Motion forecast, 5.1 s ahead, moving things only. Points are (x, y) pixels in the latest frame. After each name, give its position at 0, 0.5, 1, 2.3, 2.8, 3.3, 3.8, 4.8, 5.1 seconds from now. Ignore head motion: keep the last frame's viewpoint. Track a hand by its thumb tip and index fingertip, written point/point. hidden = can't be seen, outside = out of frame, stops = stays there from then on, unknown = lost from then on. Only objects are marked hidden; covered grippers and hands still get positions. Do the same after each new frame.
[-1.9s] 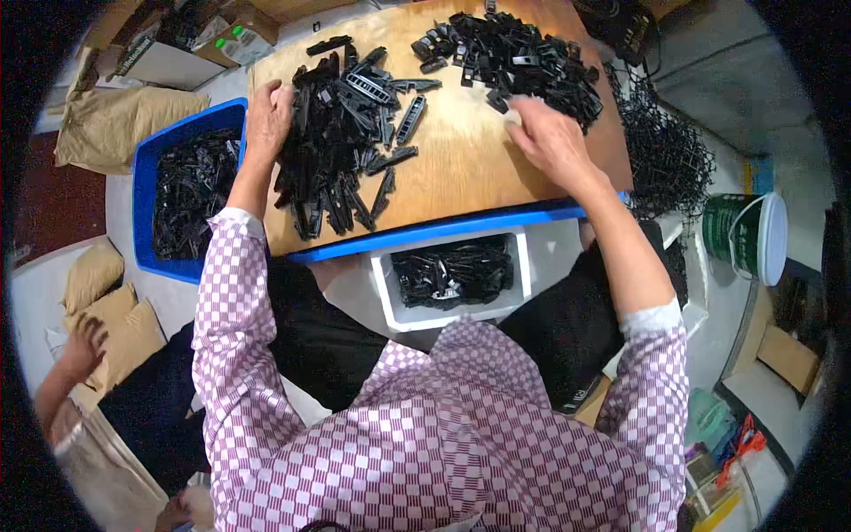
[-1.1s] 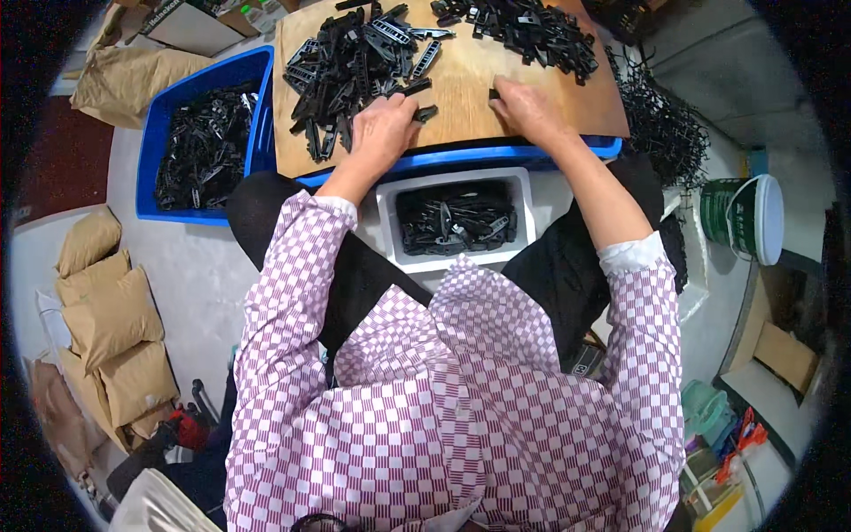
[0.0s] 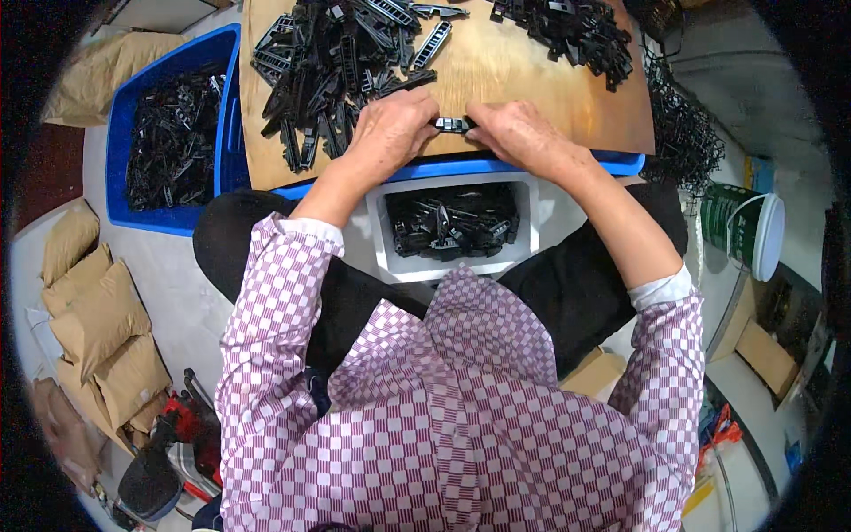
long black plastic piece: (447, 125) (449, 181) hidden hidden hidden hidden hidden hidden hidden
long black plastic piece: (414, 81) (414, 81) (414, 81) (444, 108) (434, 110) (439, 109) (431, 104) hidden hidden
small black plastic clip: hidden hidden hidden hidden (482, 101) (469, 105) (443, 99) hidden hidden
left hand: (428, 128)/(424, 116) (446, 195)/(437, 178) (424, 193)/(411, 181) (422, 118)/(425, 111) (411, 114)/(404, 104) (421, 112)/(413, 106) (417, 114)/(409, 104) (379, 120)/(352, 88) (371, 115)/(360, 90)
right hand: (471, 134)/(481, 120) (465, 204)/(471, 180) (473, 196)/(481, 175) (554, 51)/(562, 43) (490, 108)/(496, 94) (471, 113)/(474, 101) (442, 109)/(451, 100) (413, 111)/(410, 93) (536, 41)/(549, 29)

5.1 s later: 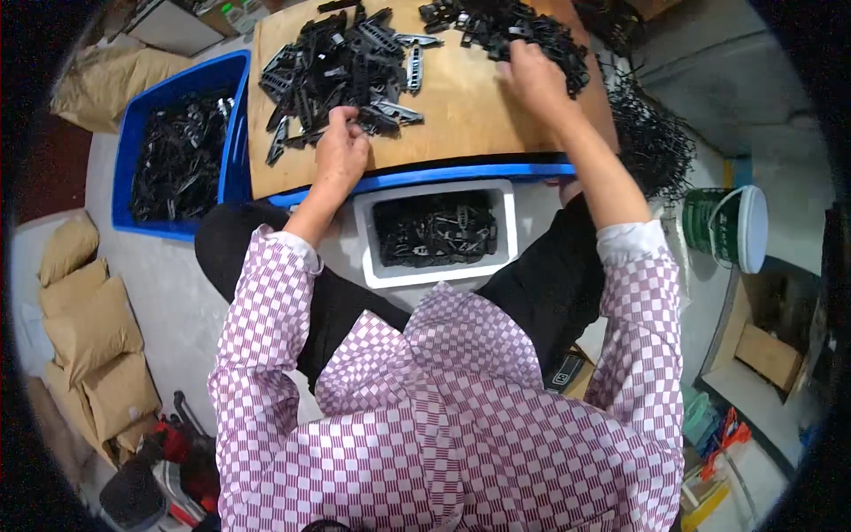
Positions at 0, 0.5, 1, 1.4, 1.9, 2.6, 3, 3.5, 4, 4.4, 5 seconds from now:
long black plastic piece: hidden hidden (375, 140) (397, 149) (424, 131) (417, 127) (434, 137) stops
small black plastic clip: hidden (502, 48) (466, 114) (466, 117) (462, 121) hidden hidden hidden hidden hidden hidden
long black plastic piece: hidden hidden hidden hidden (430, 105) (430, 105) (430, 105) (432, 104) (438, 118) stops
small black plastic clip: hidden hidden hidden hidden hidden hidden (490, 60) (490, 84) (482, 108) (466, 115) (473, 111)
left hand: (361, 135)/(352, 113) (365, 125)/(363, 106) (379, 140)/(373, 127) (393, 150)/(390, 136) (410, 138)/(409, 124) (406, 145)/(404, 133) (404, 129)/(399, 117) (412, 124)/(412, 107) (417, 132)/(413, 121) (423, 130)/(417, 124) (421, 134)/(420, 125)
right hand: (505, 64)/(516, 53) (496, 56)/(502, 42) (476, 106)/(476, 96) (474, 117)/(478, 109) (470, 126)/(477, 118) (431, 145)/(432, 132) (496, 64)/(500, 52) (495, 82)/(499, 73) (486, 115)/(490, 102) (466, 124)/(476, 114) (466, 127)/(475, 119)

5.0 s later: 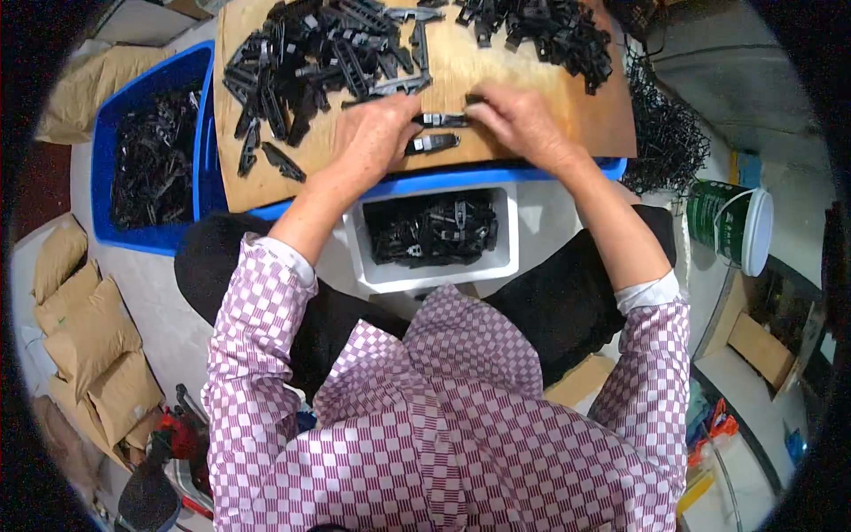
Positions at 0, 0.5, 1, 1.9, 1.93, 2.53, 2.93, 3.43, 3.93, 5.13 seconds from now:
small black plastic clip: (473, 100) (440, 120) hidden hidden hidden hidden hidden hidden hidden hidden
long black plastic piece: hidden hidden (387, 98) (433, 69) (440, 70) (469, 95) (477, 96) (478, 97) (476, 101) hidden
small black plastic clip: hidden hidden hidden (487, 99) (486, 99) (522, 96) (503, 99) (508, 96) (499, 103) hidden
left hand: (413, 126)/(412, 116) (414, 129)/(412, 121) (369, 116)/(364, 102) (439, 83)/(422, 58) (450, 81)/(432, 60) (467, 103)/(446, 84) (459, 93)/(462, 79) (460, 97)/(457, 81) (455, 98)/(452, 86) (429, 286)/(429, 266)
right hand: (465, 118)/(475, 108) (445, 131)/(450, 118) (466, 31)/(478, 17) (499, 103)/(499, 89) (499, 102)/(500, 89) (523, 101)/(533, 89) (496, 105)/(506, 91) (502, 107)/(516, 94) (498, 112)/(510, 98) outside

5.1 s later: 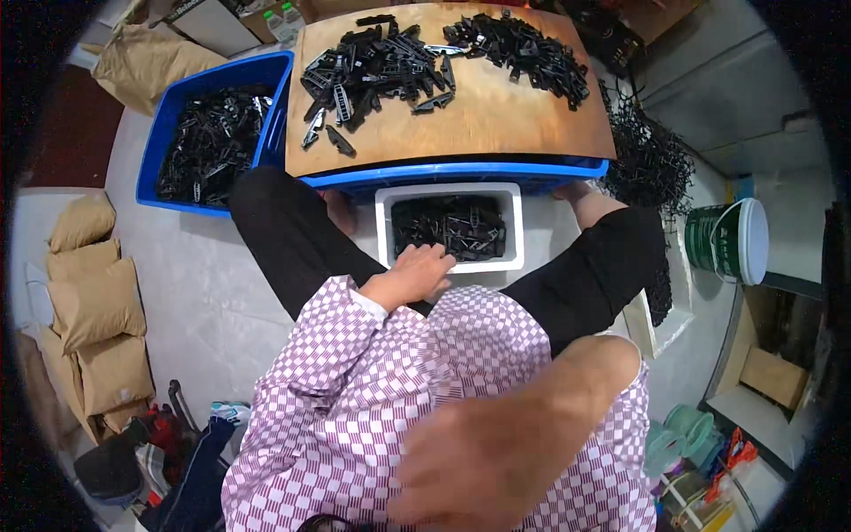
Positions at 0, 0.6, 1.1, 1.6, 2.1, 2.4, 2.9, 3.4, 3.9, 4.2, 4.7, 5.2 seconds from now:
pile of small black plastic clips: (521, 53) (521, 53) (521, 53) (527, 55) (528, 58) (527, 61) (518, 70) stops
long black plastic piece: hidden hidden hidden hidden hidden hidden (446, 108) (449, 121) (445, 123) stops
small black plastic clip: hidden hidden hidden hidden hidden hidden hidden hidden (476, 101) (482, 104) (473, 130) (463, 135)
left hand: (444, 286)/(446, 269) (440, 163)/(441, 147) (417, 130)/(419, 113) (468, 27)/(454, 20) (496, 50)/(487, 43) (509, 72)/(495, 59) (427, 145)/(426, 129) (436, 141)/(437, 129) (435, 142)/(434, 128) (429, 143)/(429, 129) stops
right hand: (438, 523)/(394, 513) (529, 512)/outside (512, 160)/(498, 136) (578, 74)/(586, 61) (558, 75)/(564, 66) (546, 86)/(556, 78) (529, 109)/(531, 98) (495, 122)/(484, 109) (497, 122)/(485, 110) (485, 112)/(483, 101) (481, 126)/(484, 119) (470, 144)/(477, 134)

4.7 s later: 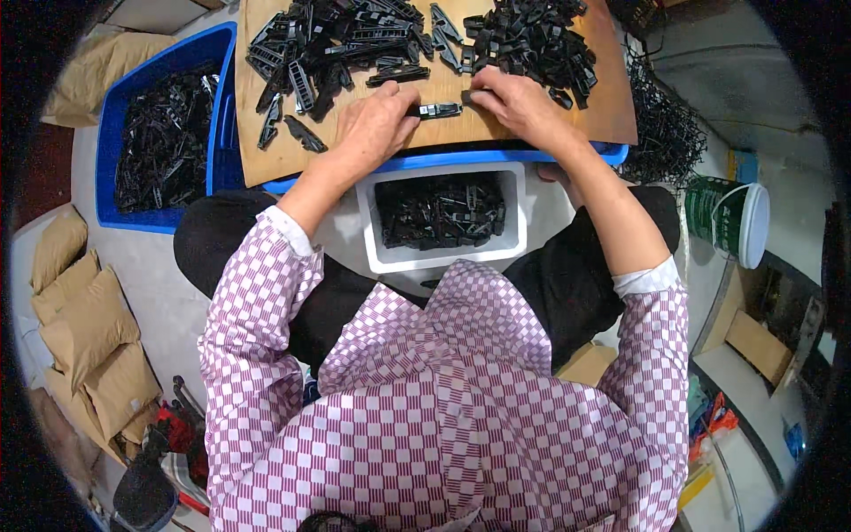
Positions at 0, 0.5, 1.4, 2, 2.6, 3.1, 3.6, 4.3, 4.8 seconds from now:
long black plastic piece: (436, 110) (435, 106) (449, 129) stops
long black plastic piece: (399, 76) (399, 76) (406, 71) (440, 88) (439, 94) (442, 106) (431, 105) hidden hidden
small black plastic clip: hidden hidden hidden (488, 93) (492, 95) (467, 106) hidden hidden hidden
long black plastic piece: hidden hidden hidden hidden (448, 54) (448, 54) (448, 54) (449, 76) (446, 99)
small black plastic clip: hidden hidden hidden hidden hidden hidden hidden (477, 80) (480, 98)
left hand: (411, 119)/(412, 103) (415, 119)/(412, 107) (389, 79)/(384, 58) (425, 102)/(426, 95) (419, 103)/(413, 91) (423, 118)/(421, 106) (423, 117)/(418, 105) (417, 98)/(424, 84) (421, 111)/(427, 98)
right hand: (478, 93)/(481, 83) (466, 116)/(474, 105) (510, 68)/(513, 53) (501, 92)/(507, 90) (499, 106)/(498, 88) (478, 110)/(483, 97) (452, 109)/(449, 98) (479, 85)/(484, 70) (481, 108)/(496, 91)

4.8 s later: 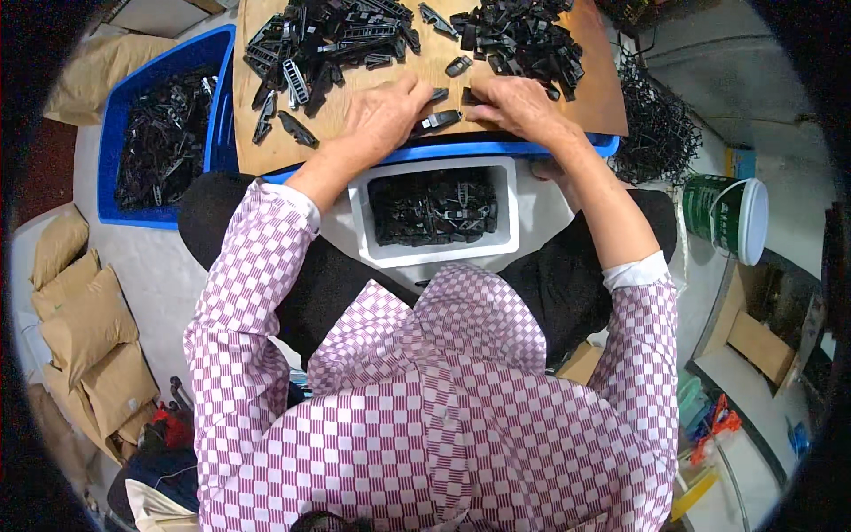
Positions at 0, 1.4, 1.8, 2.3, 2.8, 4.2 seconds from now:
small black plastic clip: (471, 96) (440, 102) hidden hidden hidden hidden
long black plastic piece: (439, 23) (439, 23) (447, 29) (445, 68) (445, 89) (441, 93)
small black plastic clip: (459, 65) (459, 65) (469, 77) (479, 90) (482, 89) (460, 86)
left hand: (411, 109)/(417, 96) (419, 110)/(414, 103) (441, 33)/(436, 28) (420, 90)/(424, 79) (420, 90)/(420, 76) (430, 102)/(423, 93)
right hand: (472, 106)/(486, 89) (441, 113)/(450, 98) (461, 87)/(449, 74) (478, 93)/(478, 77) (489, 97)/(491, 81) (464, 103)/(469, 89)

